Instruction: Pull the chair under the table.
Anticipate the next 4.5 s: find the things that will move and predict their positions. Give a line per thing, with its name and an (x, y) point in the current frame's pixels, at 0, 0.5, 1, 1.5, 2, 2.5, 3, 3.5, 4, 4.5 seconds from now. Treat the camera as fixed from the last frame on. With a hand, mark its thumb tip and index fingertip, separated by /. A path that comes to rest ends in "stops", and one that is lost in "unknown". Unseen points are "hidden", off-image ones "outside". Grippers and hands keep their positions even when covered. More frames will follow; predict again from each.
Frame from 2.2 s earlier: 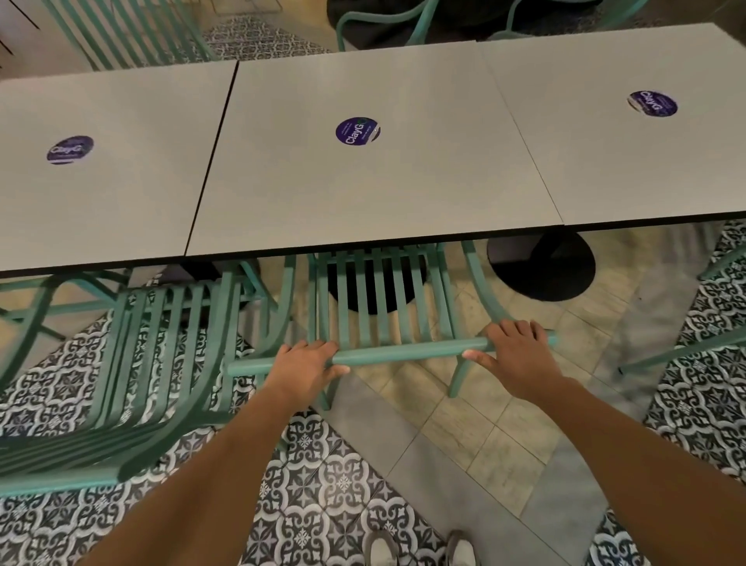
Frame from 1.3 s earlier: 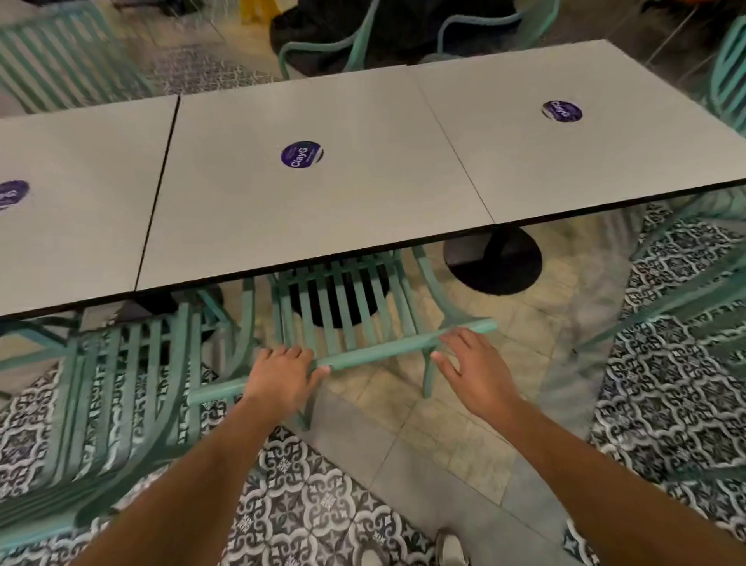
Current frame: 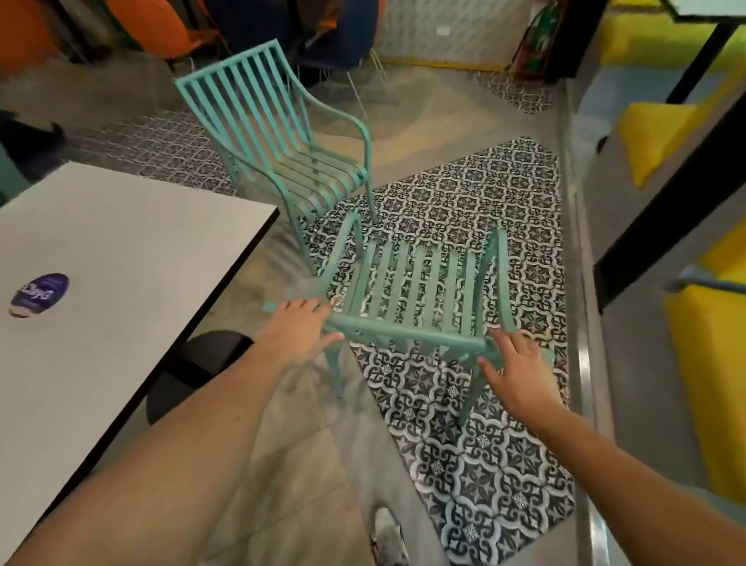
green slatted armchair: (417, 298) (412, 314) (404, 319) (352, 363) (324, 404) (315, 419) (314, 420) (294, 413) (254, 403) (248, 397)
left hand: (345, 329)/(331, 307) (352, 323)/(327, 323) (379, 364)/(346, 367) (383, 459)/(334, 461) (409, 505)/(353, 511) (387, 518)/(363, 553) outside (300, 564)/outside (197, 548)/(226, 540) (178, 521)/(208, 524)
right hand: (478, 357)/(489, 332) (455, 339)/(470, 348) (486, 344)/(494, 345) (474, 381)/(477, 375) (464, 376)/(438, 370) (438, 370)/(423, 358) (427, 316)/(429, 329) (398, 315)/(400, 319) (335, 301)/(340, 307) (317, 293)/(322, 300)

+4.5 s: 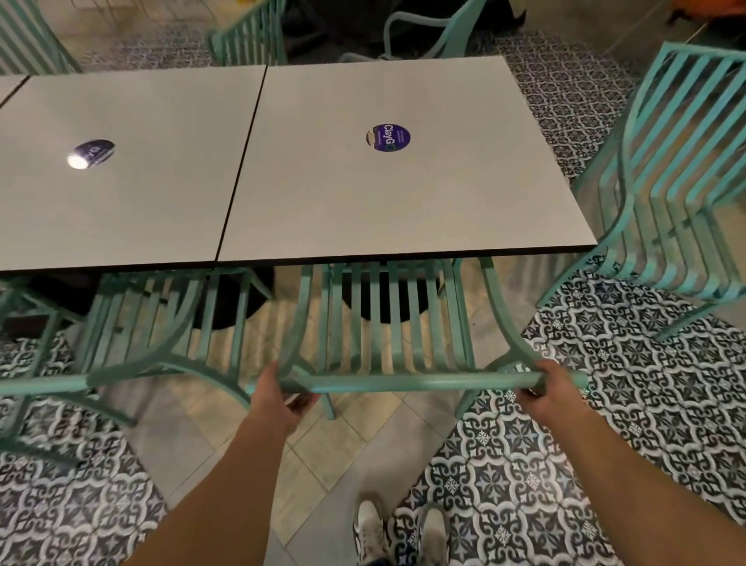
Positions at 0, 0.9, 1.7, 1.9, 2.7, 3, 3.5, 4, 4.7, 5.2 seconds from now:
green slatted armchair: (394, 327) (399, 329) (399, 330) (400, 330) (418, 320) stops
left hand: (286, 357)/(293, 376) (299, 363)/(301, 376) (302, 363)/(302, 377) (302, 363)/(302, 377) (604, 374)/(586, 371) outside outside outside outside outside
right hand: (528, 357)/(523, 363) (535, 357)/(533, 364) (539, 355)/(534, 361) (540, 353)/(537, 363) outside outside outside outside outside outside

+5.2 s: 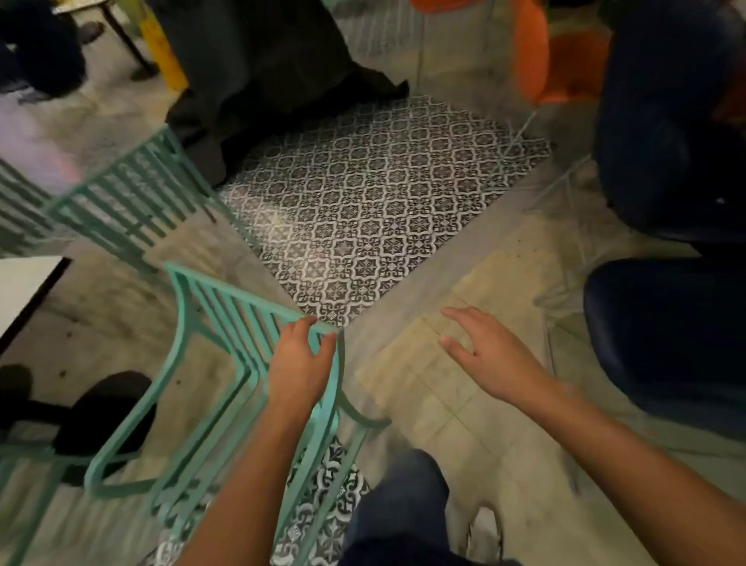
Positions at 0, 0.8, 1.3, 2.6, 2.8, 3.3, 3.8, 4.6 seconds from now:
green slatted armchair: (233, 420) (233, 420) (256, 432) (258, 417) (253, 409) (248, 395) (242, 395) (244, 401)
left hand: (329, 332)/(311, 319) (224, 299)/(208, 312) (241, 312)/(234, 334) (278, 313)/(291, 331) (277, 321)/(286, 342) (273, 348)/(274, 371) (248, 384)/(247, 411) (214, 487)/(234, 478)
right hand: (441, 337)/(441, 307) (245, 240)/(227, 236) (208, 276)/(189, 290) (236, 270)/(225, 275) (247, 271)/(239, 271) (267, 281)/(267, 274) (267, 312)/(275, 296) (265, 263)/(272, 272)

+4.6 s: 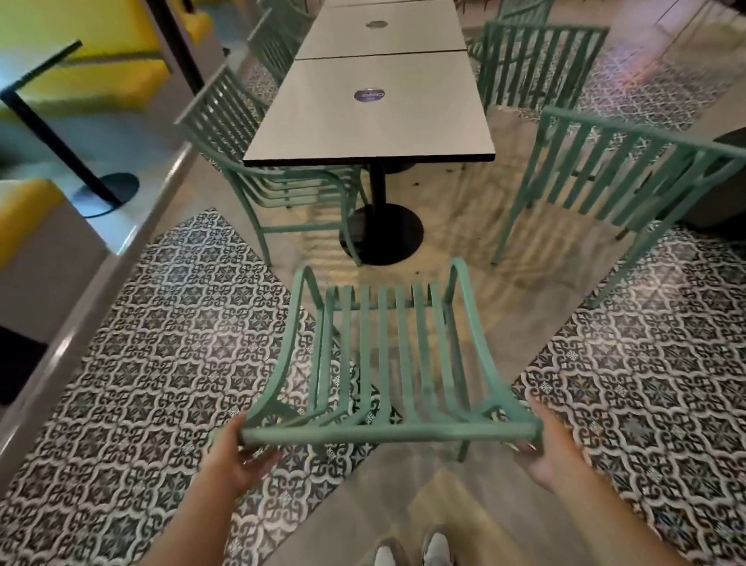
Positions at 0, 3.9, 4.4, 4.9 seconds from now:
green slatted armchair: (382, 364) hidden (354, 235) (356, 235)

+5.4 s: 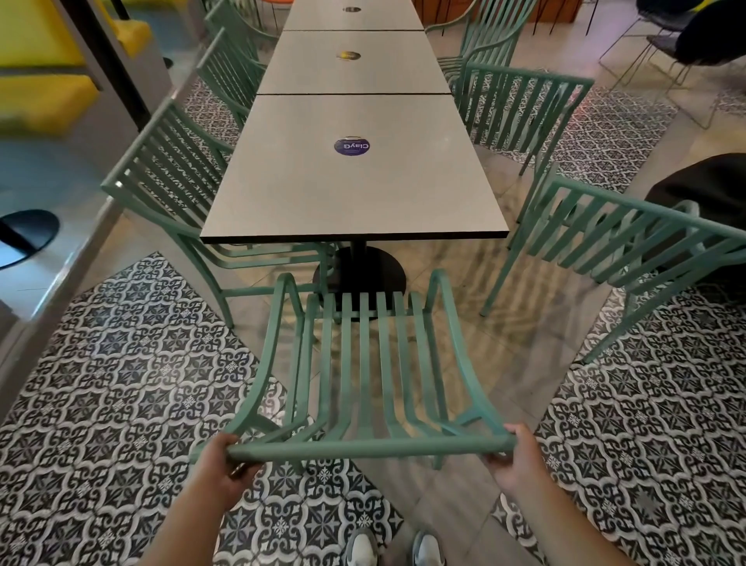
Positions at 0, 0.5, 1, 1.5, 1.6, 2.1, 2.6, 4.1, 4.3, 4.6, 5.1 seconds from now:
green slatted armchair: (367, 376) (367, 375) (366, 377) (366, 379) (365, 379) (366, 378) (367, 378) (437, 317) stops
green slatted armchair: (624, 239) (624, 239) (624, 239) (624, 239) (624, 239) (624, 239) (624, 239) (624, 239) (624, 239) (624, 239) (636, 209)
left hand: (245, 438)/(251, 443) (246, 438)/(252, 442) (242, 442)/(248, 445) (241, 443)/(247, 448) (241, 444)/(247, 448) (242, 446)/(246, 451) (240, 447)/(245, 451) (596, 297)/(580, 282) (651, 263)/(639, 248) (663, 213)/(648, 202) (625, 200)/(602, 196)
right hand: (499, 428)/(490, 426) (499, 428)/(491, 428) (499, 430)/(490, 428) (498, 430)/(488, 429) (498, 430)/(488, 429) (498, 431)/(489, 429) (497, 430)/(486, 429) outside outside outside (701, 227)/(697, 223)

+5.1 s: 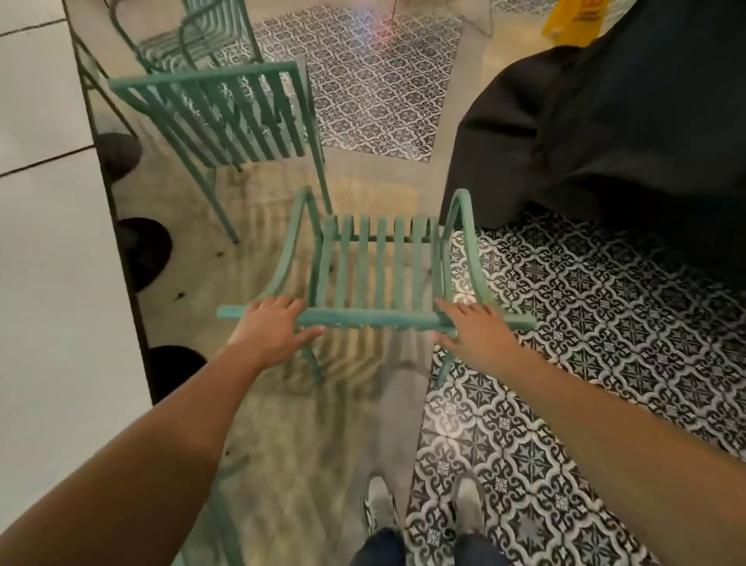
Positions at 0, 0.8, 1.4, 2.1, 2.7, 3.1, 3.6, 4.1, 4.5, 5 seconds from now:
green slatted armchair: (379, 274) (389, 267) (395, 240) (408, 206) (382, 186) (365, 186) (337, 196) (329, 195) (327, 207) (320, 206)
left hand: (322, 325)/(304, 306) (392, 318)/(359, 323) (435, 272)/(415, 293) (471, 212)/(457, 237) (459, 172)/(448, 199) (440, 151)/(444, 176) (413, 150)/(421, 175) (398, 153)/(402, 179) (414, 220)/(423, 230) (409, 199)/(407, 213)
right hand: (431, 332)/(434, 307) (486, 286)/(495, 280) (503, 219)/(498, 219) (501, 157)/(485, 161) (467, 94)/(442, 122) (428, 95)/(403, 119) (389, 91)/(366, 115) (371, 93)/(350, 117) (317, 83)/(325, 97) (320, 100)/(321, 109)

